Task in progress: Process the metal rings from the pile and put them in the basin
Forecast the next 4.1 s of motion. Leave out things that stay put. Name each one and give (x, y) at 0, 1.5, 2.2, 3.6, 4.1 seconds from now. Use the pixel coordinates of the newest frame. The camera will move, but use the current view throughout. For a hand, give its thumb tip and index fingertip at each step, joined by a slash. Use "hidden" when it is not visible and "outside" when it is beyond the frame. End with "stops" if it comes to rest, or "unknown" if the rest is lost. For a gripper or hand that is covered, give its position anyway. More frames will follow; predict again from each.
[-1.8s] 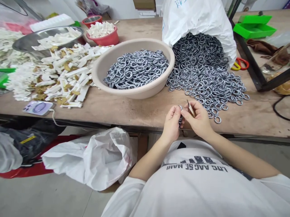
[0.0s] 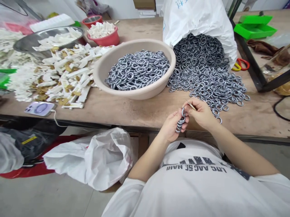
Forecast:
small knife with pale handle: (192, 106) (190, 102) (197, 106) (188, 124) (191, 94)
bunch of metal rings: (181, 122) (181, 128) (183, 122) (182, 133) (179, 127)
left hand: (182, 108)/(187, 115) (184, 116)/(182, 126) (183, 109)/(189, 116) (185, 116)/(185, 124) (183, 115)/(186, 116)
right hand: (184, 107)/(183, 111) (189, 105)/(193, 112) (193, 107)/(193, 113) (185, 129)/(192, 131) (188, 98)/(194, 96)

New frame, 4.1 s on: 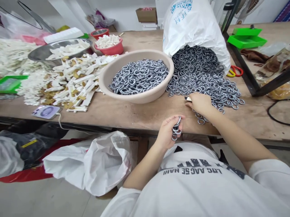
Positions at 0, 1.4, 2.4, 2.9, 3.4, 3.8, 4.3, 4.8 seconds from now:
small knife with pale handle: (188, 99) (191, 113) (184, 104) (189, 101) (190, 109) (192, 109) (185, 119) (197, 91)
bunch of metal rings: (176, 129) (179, 122) (141, 64) hidden hidden hidden hidden hidden
bunch of metal rings: hidden hidden hidden (185, 104) (181, 109) (182, 117) (180, 117) (179, 120)
left hand: (179, 117)/(183, 119) (183, 112)/(182, 119) (146, 62)/(140, 65) (148, 63)/(142, 54) (181, 109)/(183, 116) (181, 112)/(181, 122) (179, 112)/(179, 121) (179, 117)/(182, 119)
right hand: (186, 102)/(191, 100) (186, 115)/(188, 119) (182, 107)/(185, 103) (184, 103)/(186, 107) (178, 115)/(187, 116) (185, 110)/(188, 117) (180, 122)/(190, 125) (191, 93)/(197, 90)

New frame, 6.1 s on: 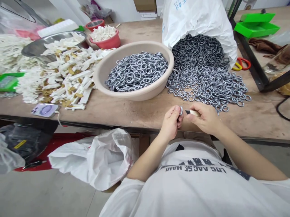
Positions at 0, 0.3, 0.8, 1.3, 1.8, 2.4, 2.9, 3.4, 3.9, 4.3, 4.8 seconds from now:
small knife with pale handle: (192, 112) (186, 116) (194, 99) (191, 106) (189, 108) (189, 105) (187, 93) (185, 103) (185, 116) (184, 115) (179, 93)
bunch of metal rings: (180, 112) (181, 114) (180, 120) (177, 118) (180, 115) (188, 124) (179, 121) (178, 112) (179, 116) (179, 117) (170, 120)
left hand: (181, 106)/(180, 115) (181, 107)/(181, 116) (183, 114)/(184, 121) (176, 107)/(181, 110) (181, 109)/(180, 118) (187, 116)/(184, 125) (181, 117)/(183, 120) (175, 106)/(179, 111) (178, 109)/(178, 120) (179, 113)/(179, 124) (172, 112)/(176, 110)
right hand: (185, 115)/(189, 114) (183, 119)/(193, 121) (189, 100)/(194, 103) (184, 107)/(185, 109) (184, 111)/(187, 113) (187, 109)/(195, 116) (181, 97)/(185, 97) (177, 106)/(182, 108) (181, 119)/(192, 122) (182, 114)/(192, 120) (179, 95)/(180, 94)

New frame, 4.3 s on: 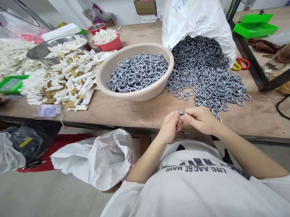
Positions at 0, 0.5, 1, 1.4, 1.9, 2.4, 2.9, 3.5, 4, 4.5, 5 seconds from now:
small knife with pale handle: (185, 115) (180, 93) (186, 107) (188, 106) (183, 113) (181, 117) (183, 92) (186, 94) (185, 98) (186, 99) (183, 112)
bunch of metal rings: (180, 116) (171, 120) (179, 114) (180, 116) (177, 117) (177, 118) (180, 124) (173, 114) (176, 102) (178, 109) (178, 114)
left hand: (180, 112)/(179, 123) (173, 111)/(176, 110) (175, 106)/(178, 113) (180, 109)/(179, 117) (177, 108)/(178, 118) (178, 110)/(178, 119) (176, 116)/(177, 125) (172, 99)/(175, 103) (174, 96)/(176, 100) (177, 100)/(178, 107) (178, 102)/(180, 110)
right hand: (182, 114)/(192, 119) (179, 96)/(181, 94) (178, 111)/(179, 110) (179, 109)/(180, 109) (181, 114)/(186, 118) (179, 119)/(187, 123) (177, 95)/(183, 102) (178, 95)/(181, 99) (177, 99)/(179, 100) (179, 100)/(181, 103) (181, 117)/(189, 117)

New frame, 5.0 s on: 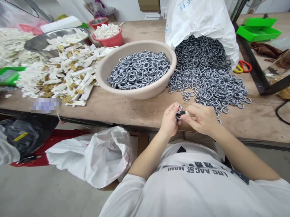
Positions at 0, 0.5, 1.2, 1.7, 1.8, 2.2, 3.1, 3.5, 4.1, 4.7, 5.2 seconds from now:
small knife with pale handle: (184, 113) (184, 118) (194, 117) (198, 108) (195, 107) (188, 110) (184, 118) (187, 114) (189, 96) (196, 108) (188, 112)
bunch of metal rings: (179, 114) (180, 118) (184, 114) (187, 118) (186, 117) (182, 121) (179, 120) (184, 123) (137, 58) hidden hidden
left hand: (180, 102)/(180, 110) (181, 105)/(181, 114) (183, 102)/(184, 109) (185, 109)/(188, 117) (185, 110)/(187, 119) (179, 111)/(182, 122) (178, 110)/(179, 119) (185, 115)/(184, 123) (152, 54)/(154, 54) (187, 104)/(186, 114) (184, 103)/(183, 114)
right hand: (182, 117)/(189, 118) (182, 121)/(190, 122) (185, 117)/(189, 116) (189, 109)/(190, 111) (186, 109)/(186, 110) (180, 114)/(178, 111) (183, 122)/(190, 125) (186, 116)/(195, 121) (187, 98)/(188, 95) (186, 111)/(189, 105) (186, 116)/(193, 120)

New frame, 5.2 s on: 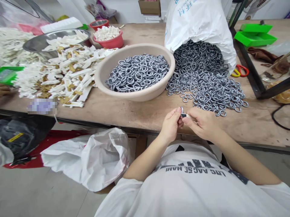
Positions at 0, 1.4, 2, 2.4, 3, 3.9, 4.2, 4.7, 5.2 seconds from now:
small knife with pale handle: (186, 116) (192, 108) (188, 117) (197, 97) (188, 98) (187, 118) (186, 118) (183, 119) (183, 120)
bunch of metal rings: (182, 112) (185, 114) (185, 113) (193, 127) (176, 114) (181, 115) (183, 114) (181, 115) (181, 116)
left hand: (182, 107)/(180, 118) (185, 108)/(186, 117) (183, 108)/(184, 116) (188, 118)/(188, 129) (173, 107)/(179, 109) (182, 106)/(182, 117) (183, 107)/(182, 119) (180, 108)/(179, 118) (179, 108)/(178, 119)
right hand: (184, 120)/(191, 123) (185, 111)/(185, 109) (187, 120)/(190, 122) (195, 98)/(196, 105) (180, 100)/(183, 105) (185, 120)/(190, 121) (183, 120)/(190, 123) (181, 122)/(188, 124) (180, 124)/(188, 126)

